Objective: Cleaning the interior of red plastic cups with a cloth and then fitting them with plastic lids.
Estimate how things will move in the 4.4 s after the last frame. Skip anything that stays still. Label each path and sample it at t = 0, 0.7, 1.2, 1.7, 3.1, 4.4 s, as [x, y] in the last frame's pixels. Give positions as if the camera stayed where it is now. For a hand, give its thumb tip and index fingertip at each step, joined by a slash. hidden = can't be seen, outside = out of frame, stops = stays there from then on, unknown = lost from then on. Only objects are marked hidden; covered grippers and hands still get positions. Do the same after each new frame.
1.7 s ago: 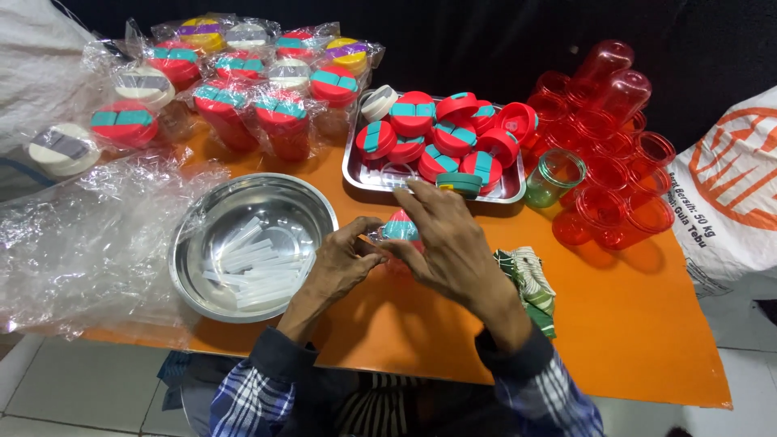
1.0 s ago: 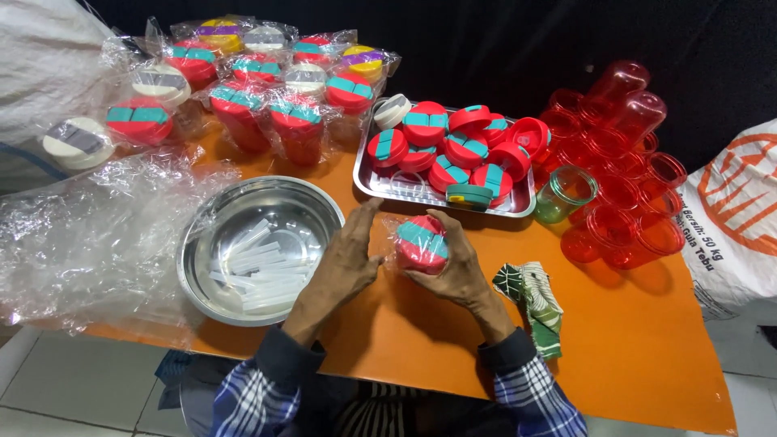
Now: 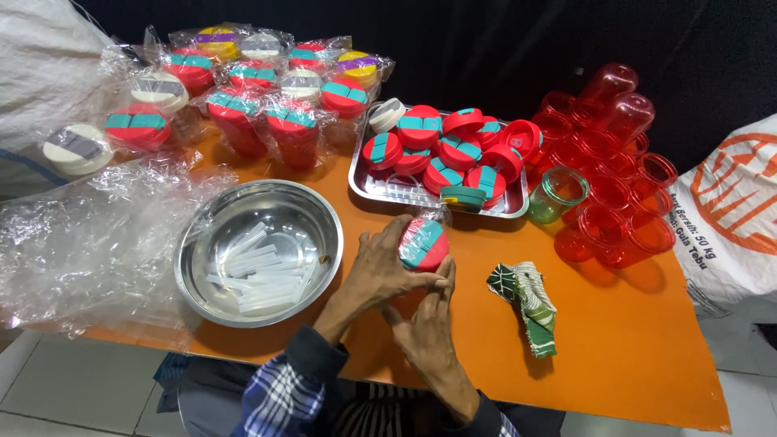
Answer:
plastic-wrapped red cup with lid: [422, 245] [417, 250] [414, 249] [407, 228] [327, 138] [327, 130]
left hand: [445, 285]/[415, 216] [415, 280]/[409, 222] [414, 283]/[407, 221] [418, 261]/[396, 192] [308, 108]/[307, 98] [327, 133]/[316, 112]
right hand: [379, 306]/[450, 262] [413, 296]/[410, 213] [403, 292]/[419, 219] [390, 259]/[413, 195] [316, 160]/[337, 118] [325, 147]/[335, 109]

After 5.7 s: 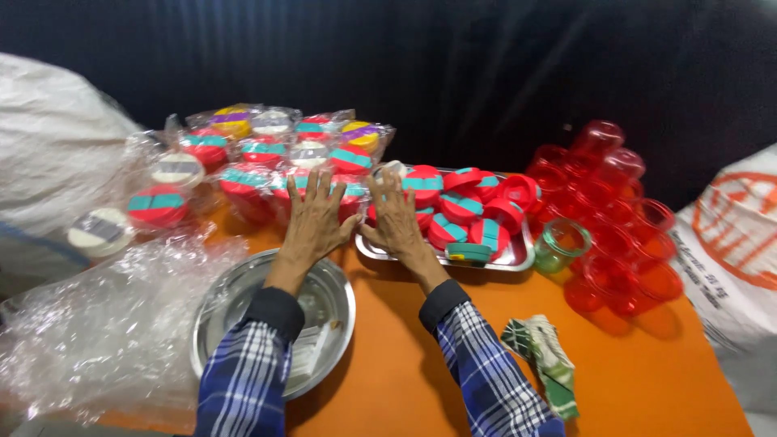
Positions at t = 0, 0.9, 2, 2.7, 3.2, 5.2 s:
translucent red plastic cup: [595, 285] [595, 285] [504, 322] [441, 304] [447, 302] [435, 312]
green and white patterned cloth: [543, 358] [543, 358] [543, 358] [501, 347] hidden [438, 360]
left hand: [358, 219]/[343, 187] [549, 310]/[561, 280] [498, 293]/[523, 301] [423, 288]/[441, 282] [435, 295]/[439, 277] [414, 287]/[432, 293]
right hand: [356, 225]/[367, 176] [597, 302]/[630, 285] [518, 370]/[512, 355] [514, 372]/[508, 356] [440, 330]/[436, 314] [468, 337]/[432, 334]

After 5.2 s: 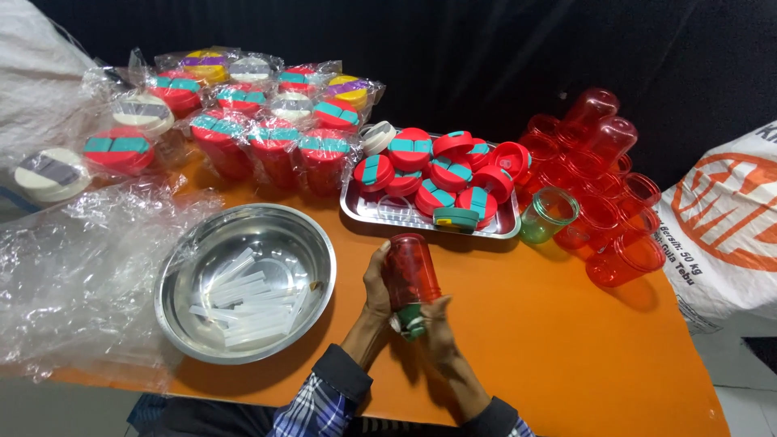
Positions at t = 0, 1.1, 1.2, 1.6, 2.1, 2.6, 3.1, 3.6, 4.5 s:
translucent red plastic cup: [410, 271] [416, 266] [416, 267] [418, 268] [423, 274] [405, 258] [408, 261] [401, 266] [402, 249]
green and white patterned cloth: [410, 318] [417, 317] [417, 317] [408, 317] [409, 319] [411, 321] [421, 254] [410, 254] [401, 254]
left hand: [389, 242]/[408, 249] [406, 246]/[403, 246] [399, 245]/[405, 245] [413, 251]/[408, 246] [415, 255]/[408, 241] [400, 242]/[398, 240] [400, 244]/[409, 234] [388, 239]/[407, 238] [398, 238]/[408, 232]
right hand: [441, 294]/[406, 291] [426, 343]/[415, 304] [435, 347]/[416, 328] [415, 329]/[403, 326] [397, 313]/[396, 267] [410, 318]/[397, 315] [446, 291]/[433, 265] [424, 311]/[410, 256] [412, 316]/[401, 260]

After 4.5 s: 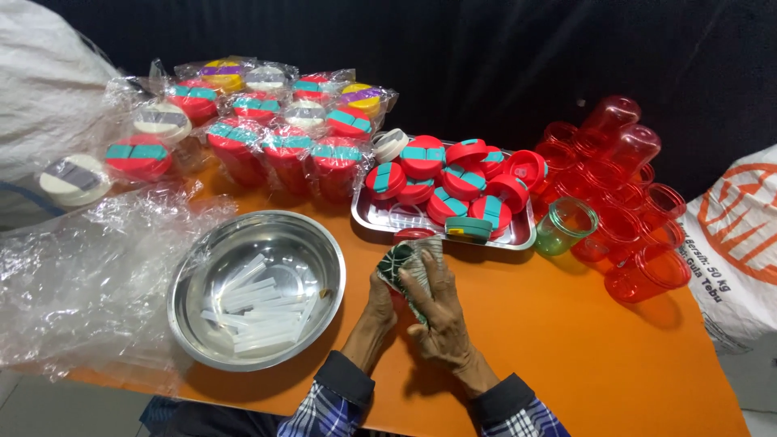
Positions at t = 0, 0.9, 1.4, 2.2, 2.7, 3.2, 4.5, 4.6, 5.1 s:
translucent red plastic cup: [410, 259] [409, 261] [409, 265] [413, 262] [416, 266] [411, 265] [416, 280] [426, 294] [406, 265]
green and white patterned cloth: [408, 265] [412, 270] [425, 268] [439, 268] [445, 273] [448, 273] [440, 278] [465, 273] [463, 288]
left hand: [405, 248]/[416, 241] [398, 255]/[410, 248] [400, 249]/[417, 246] [404, 249]/[413, 248] [399, 250]/[406, 248] [404, 252]/[405, 244] [410, 253]/[431, 249] [419, 265]/[435, 259] [381, 243]/[404, 240]
right hand: [418, 328]/[409, 270] [418, 321]/[422, 264] [425, 317]/[431, 259] [427, 316]/[437, 257] [416, 307]/[441, 257] [433, 307]/[438, 258] [426, 317]/[427, 261] [448, 311]/[438, 254] [421, 299]/[432, 259]

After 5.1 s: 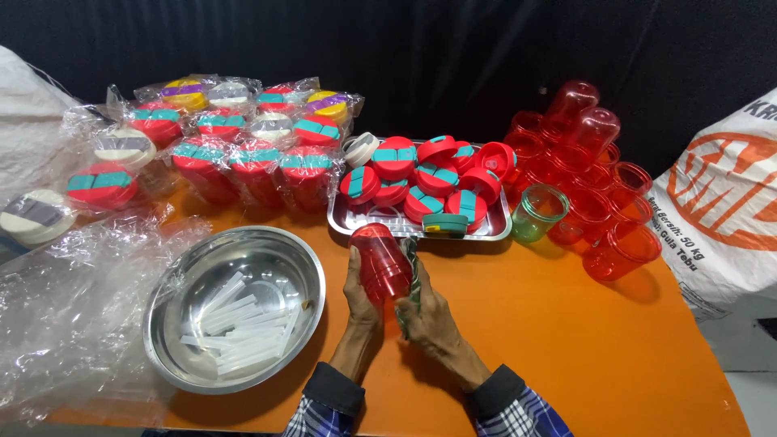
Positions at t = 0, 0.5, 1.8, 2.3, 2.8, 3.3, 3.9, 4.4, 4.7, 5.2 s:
translucent red plastic cup: [382, 263] [397, 261] [382, 252] [418, 270] [482, 250] [501, 257] stops
green and white patterned cloth: [410, 279] [424, 246] [423, 304] [438, 316] [438, 316] [460, 306] [453, 304] [443, 304] [440, 305] [426, 284]
left hand: [355, 244]/[378, 239] [396, 251]/[386, 240] [352, 238]/[373, 230] [389, 244]/[419, 251] [422, 274]/[406, 255] [454, 314]/[440, 278] [443, 295]/[422, 264] [418, 280]/[416, 276] [410, 273]/[407, 281] [400, 271]/[401, 267]
right hand: [398, 296]/[408, 255] [417, 277]/[436, 244] [427, 278]/[426, 262] [400, 300]/[437, 232] [467, 263]/[513, 226] [479, 261]/[524, 230] [479, 264]/[526, 229] [500, 262]/[533, 224] [485, 288]/[508, 245] [405, 303]/[415, 294]

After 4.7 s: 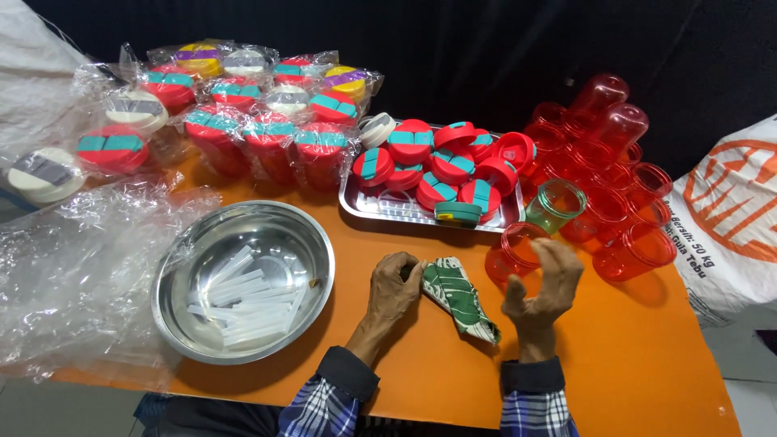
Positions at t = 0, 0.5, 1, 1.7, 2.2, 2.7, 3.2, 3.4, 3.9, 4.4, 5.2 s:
green and white patterned cloth: [458, 297] [444, 275] [437, 280] [437, 280] [437, 280] [437, 280] [437, 280] [439, 278] [443, 278] [401, 234] [403, 232]
red lid with teal flaps: [410, 141] [410, 141] [410, 141] [408, 142] [406, 123] [394, 188] [386, 241] [386, 243] [387, 250] stops
left hand: [423, 262]/[419, 270] [414, 259]/[416, 255] [400, 215]/[392, 186] [388, 214]/[387, 172] [392, 213]/[387, 169] [360, 183]/[381, 174] [362, 220]/[378, 217] [358, 219]/[383, 223] [360, 222]/[391, 226] [365, 228]/[387, 233] [358, 229]/[380, 231]
right hand: [504, 283]/[530, 241] [417, 292]/[427, 284] [411, 186]/[421, 164] [406, 168]/[406, 124] [393, 140]/[417, 99] [425, 170]/[401, 163] [414, 254]/[410, 279] [429, 298]/[440, 270] [444, 290]/[443, 279] [397, 268]/[400, 252] [397, 289]/[402, 254]

